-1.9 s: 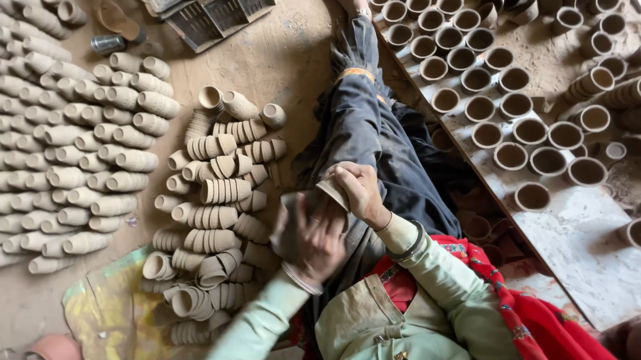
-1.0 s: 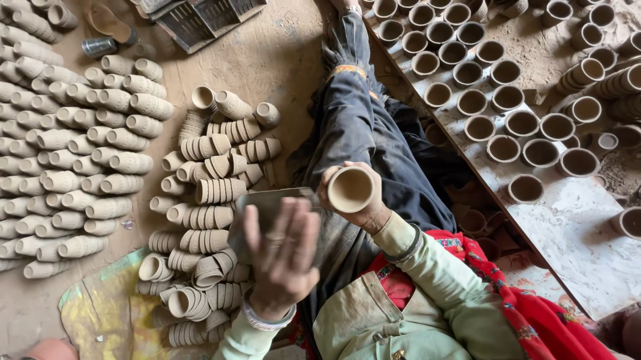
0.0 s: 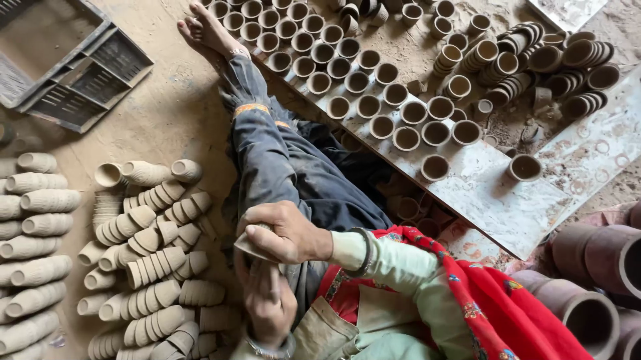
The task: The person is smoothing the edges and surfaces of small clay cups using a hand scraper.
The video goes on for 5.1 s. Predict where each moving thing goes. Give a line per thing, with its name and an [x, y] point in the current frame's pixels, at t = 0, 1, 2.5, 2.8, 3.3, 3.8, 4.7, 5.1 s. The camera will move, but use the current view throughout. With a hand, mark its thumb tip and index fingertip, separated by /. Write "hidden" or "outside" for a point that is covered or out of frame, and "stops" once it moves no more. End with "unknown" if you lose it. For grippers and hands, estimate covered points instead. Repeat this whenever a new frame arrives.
small clay cup: [258, 243] [252, 231] [264, 234] [271, 233] [283, 223] [272, 237] [228, 253] [236, 272]
flat sandpaper scraper sheet: [266, 276] [255, 273] [266, 270] [205, 242] [242, 282] [209, 309] [196, 289] [213, 273]
left hand: [266, 260]/[256, 240] [246, 264]/[254, 239] [290, 265]/[282, 242] [266, 258]/[278, 234] [231, 289]/[235, 267] [177, 322]/[176, 291] [175, 312]/[177, 274] [200, 298]/[205, 258]
right hand: [253, 228]/[247, 228] [254, 228]/[241, 218] [255, 227]/[252, 218] [256, 207]/[258, 232] [268, 200]/[259, 220] [258, 211]/[249, 247] [243, 279]/[220, 234] [259, 283]/[236, 253]

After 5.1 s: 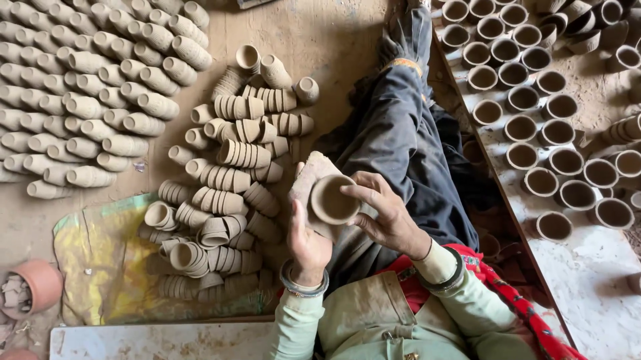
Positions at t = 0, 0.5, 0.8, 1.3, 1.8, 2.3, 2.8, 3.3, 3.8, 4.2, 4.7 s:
small clay cup: [335, 199] [346, 219] [340, 214] [349, 209] [376, 207] [385, 200] [385, 202] [376, 199] [391, 200] [402, 200] [395, 199]
flat sandpaper scraper sheet: [311, 187] [317, 188] [326, 181] [323, 183] [311, 197] [301, 203] [312, 205] [319, 204] [283, 213] [310, 212] [371, 208]
left hand: [293, 200]/[310, 170] [289, 207]/[311, 185] [296, 200]/[328, 190] [310, 214]/[318, 194] [302, 217]/[302, 198] [284, 207]/[291, 190] [359, 230]/[373, 208] [365, 221]/[376, 202] [277, 219]/[287, 200] [305, 222]/[313, 197] [387, 230]/[400, 195]
right hand: [348, 221]/[348, 184] [356, 226]/[353, 213] [351, 228]/[349, 210] [346, 234]/[360, 180] [404, 208]/[364, 185] [413, 171]/[370, 183] [399, 166]/[371, 186] [385, 169]/[371, 184] [409, 166]/[373, 183] [407, 166]/[378, 189] [403, 169]/[372, 181]

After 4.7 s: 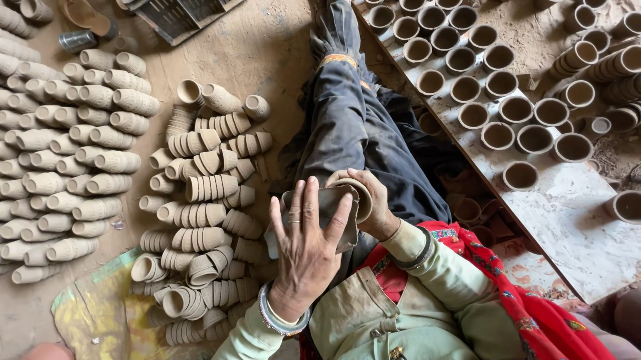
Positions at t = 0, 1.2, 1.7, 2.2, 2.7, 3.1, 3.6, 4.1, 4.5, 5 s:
small clay cup: [355, 198] [350, 197] [349, 202] [347, 205] [341, 208] [346, 204] [338, 200] [333, 206] [330, 203] [337, 203]
flat sandpaper scraper sheet: [325, 215] [343, 227] [356, 230] [351, 230] [337, 267] [338, 247] [335, 221] [340, 233] [332, 239] [332, 225]
left hand: [348, 231]/[348, 196] [351, 234]/[349, 196] [336, 229]/[353, 198] [343, 232]/[352, 215] [347, 242]/[348, 229] [352, 244]/[348, 240] [345, 223]/[331, 215] [346, 244]/[353, 223] [338, 248]/[346, 221] [340, 237]/[337, 226]
right hand: [355, 168]/[329, 187] [360, 167]/[331, 187] [360, 173]/[334, 192] [353, 174]/[334, 196] [349, 193]/[330, 188] [349, 178]/[330, 180] [340, 171]/[325, 181] [342, 180]/[320, 189] [336, 174]/[316, 188] [333, 184]/[327, 193]

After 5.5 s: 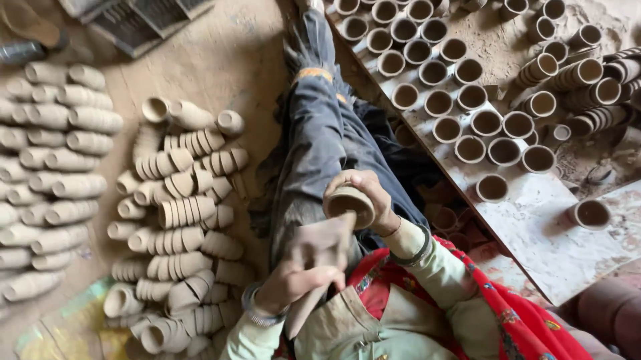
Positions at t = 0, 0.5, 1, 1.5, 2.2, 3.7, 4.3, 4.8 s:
small clay cup: [351, 206] [366, 188] [352, 176] [339, 173] [286, 187] [315, 217] stops
flat sandpaper scraper sheet: [320, 258] [270, 222] [266, 201] [236, 218] [228, 236] [232, 257] stops
left hand: [333, 266]/[339, 259] [279, 224]/[285, 210] [277, 204]/[263, 182] [233, 227]/[232, 214] [200, 242]/[224, 212] [201, 272]/[211, 242] [205, 275]/[215, 243] [207, 275]/[219, 244]
right hand: [357, 176]/[331, 193] [357, 162]/[344, 182] [359, 155]/[334, 164] [352, 147]/[320, 162] [298, 207]/[288, 192] [308, 196]/[288, 218] [314, 197]/[288, 214] [320, 189]/[295, 204]

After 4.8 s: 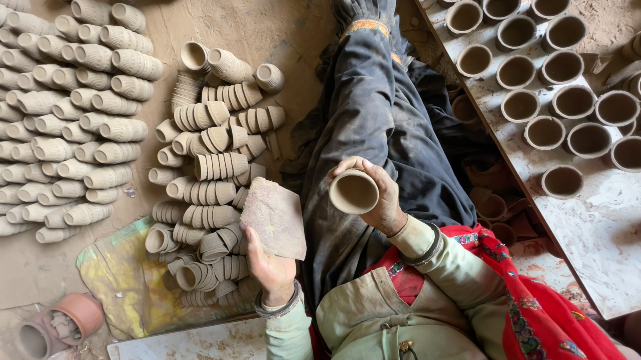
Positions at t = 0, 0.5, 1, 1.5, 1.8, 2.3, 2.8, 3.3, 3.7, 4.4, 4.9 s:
small clay cup: [355, 191] [350, 180] [358, 182] [357, 189] [359, 186] [357, 186] [353, 188] [347, 191] [348, 190] [364, 183] [332, 203]
flat sandpaper scraper sheet: [273, 218] [278, 216] [315, 209] [339, 213] [321, 215] [337, 210] [344, 213] [336, 214] [328, 241] [274, 229] [320, 221]
left hand: [246, 230]/[258, 200] [259, 225]/[265, 202] [312, 225]/[313, 195] [347, 215]/[342, 194] [325, 218]/[332, 193] [333, 220]/[341, 192] [351, 223]/[350, 211] [342, 212]/[346, 205] [342, 219]/[347, 216] [274, 220]/[285, 217] [332, 219]/[332, 211]
right hand: [368, 159]/[338, 172] [374, 150]/[341, 159] [371, 163]/[347, 163] [371, 165]/[346, 171] [372, 161]/[348, 166] [368, 162]/[346, 169] [358, 168]/[349, 171] [348, 172]/[347, 175] [348, 171]/[343, 175] [378, 152]/[343, 168] [339, 182]/[321, 186]

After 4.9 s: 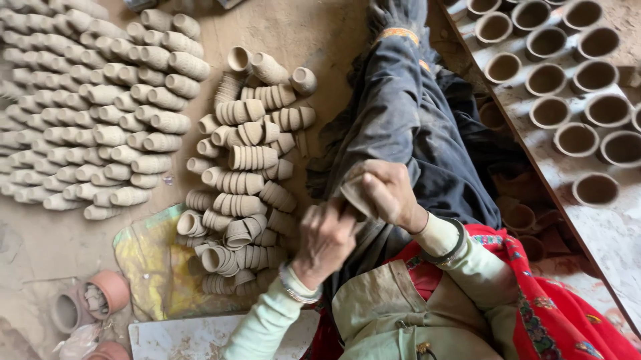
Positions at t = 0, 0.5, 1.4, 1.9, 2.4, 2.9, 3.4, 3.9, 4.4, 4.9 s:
small clay cup: [360, 195] [359, 189] [353, 185] [359, 186] [354, 192] [353, 184] [350, 192] [358, 202] [347, 208] [347, 184]
flat sandpaper scraper sheet: [346, 215] [350, 201] [307, 207] [338, 200] [347, 205] [344, 194] [349, 233] [352, 211] [347, 242] [339, 229]
left hand: [357, 214]/[358, 207] [360, 209]/[350, 201] [315, 214]/[315, 196] [344, 216]/[346, 195] [361, 209]/[355, 203] [350, 200]/[341, 197] [373, 221]/[366, 211] [355, 214]/[347, 206] [365, 228]/[368, 225] [355, 221]/[358, 216]
right hand: [368, 175]/[350, 179] [362, 164]/[351, 171] [353, 167]/[346, 165] [356, 169]/[354, 159] [359, 162]/[348, 166] [358, 160]/[347, 165] [355, 177]/[343, 168] [352, 174]/[342, 183] [351, 186]/[335, 181] [348, 160]/[338, 164]

